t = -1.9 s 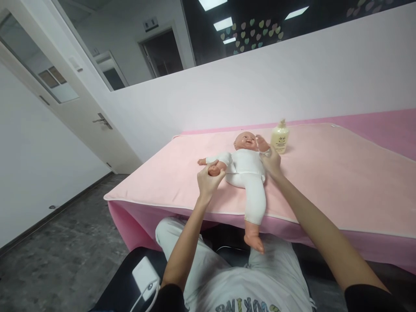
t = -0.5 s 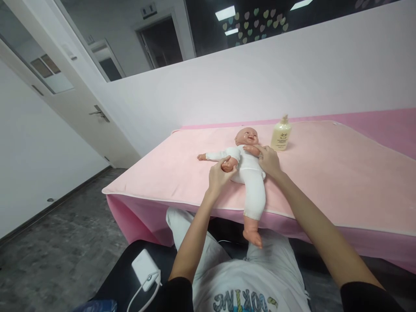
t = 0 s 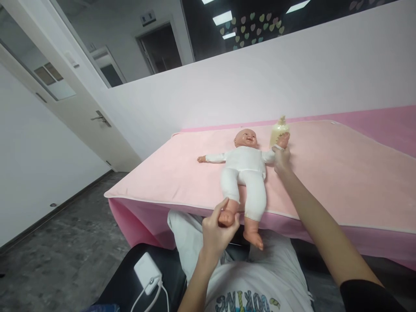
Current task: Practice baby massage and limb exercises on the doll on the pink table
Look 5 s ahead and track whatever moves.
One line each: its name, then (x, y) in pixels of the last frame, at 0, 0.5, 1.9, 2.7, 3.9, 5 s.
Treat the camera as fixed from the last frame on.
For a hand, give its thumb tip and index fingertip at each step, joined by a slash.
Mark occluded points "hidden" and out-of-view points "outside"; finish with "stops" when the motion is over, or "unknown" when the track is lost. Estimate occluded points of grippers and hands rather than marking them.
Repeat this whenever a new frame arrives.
left hand: (234, 213)/(227, 199) (232, 224)/(227, 211) (220, 159)/(222, 156) (221, 151)/(220, 150) (225, 157)/(223, 157) (225, 159)/(223, 157)
right hand: (272, 148)/(278, 144) (280, 151)/(288, 146) unknown

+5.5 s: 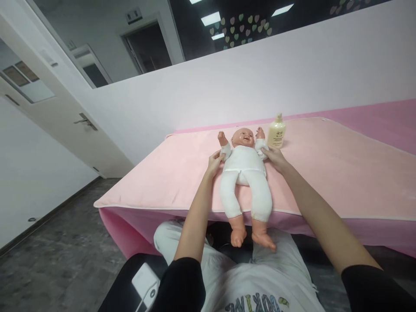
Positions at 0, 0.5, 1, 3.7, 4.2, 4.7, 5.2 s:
left hand: (225, 155)/(225, 151) (225, 157)/(224, 154) (222, 155)/(218, 159) (223, 153)/(223, 155) (226, 158)/(225, 155) (226, 151)/(224, 159) (226, 156)/(224, 153)

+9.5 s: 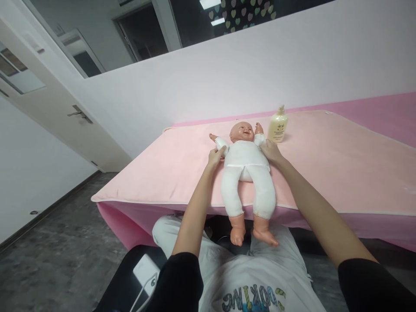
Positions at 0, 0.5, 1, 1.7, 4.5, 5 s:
right hand: (259, 146)/(261, 146) (261, 141)/(264, 138) (271, 137)/(269, 140) (276, 138)/(276, 139) (273, 140)/(275, 139) (269, 141)/(267, 139)

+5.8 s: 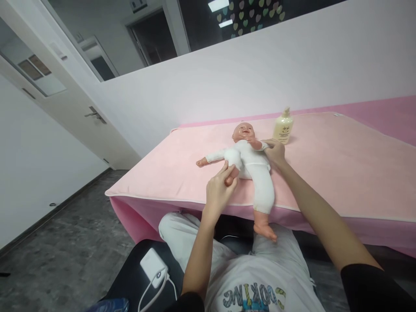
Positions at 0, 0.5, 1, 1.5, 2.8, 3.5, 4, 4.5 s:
left hand: (235, 179)/(236, 165) (239, 189)/(238, 172) (248, 210)/(249, 191) (242, 174)/(242, 161) (233, 197)/(236, 183) (227, 169)/(228, 158) (229, 174)/(230, 161) (232, 198)/(233, 183)
right hand: (265, 149)/(260, 144) (273, 146)/(275, 144) (276, 147)/(280, 144) (268, 149)/(265, 148) (273, 149)/(277, 146) (268, 149)/(265, 148) (273, 149)/(274, 147) (272, 147)/(273, 146)

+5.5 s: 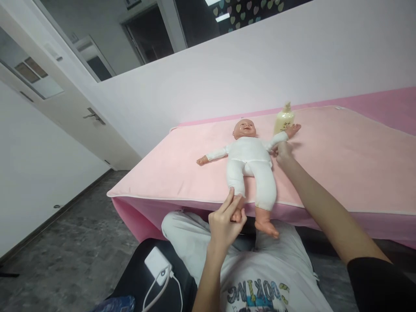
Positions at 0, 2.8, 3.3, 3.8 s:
left hand: (238, 210)/(241, 196) (235, 195)/(239, 180) (242, 205)/(229, 179) (240, 156)/(232, 149)

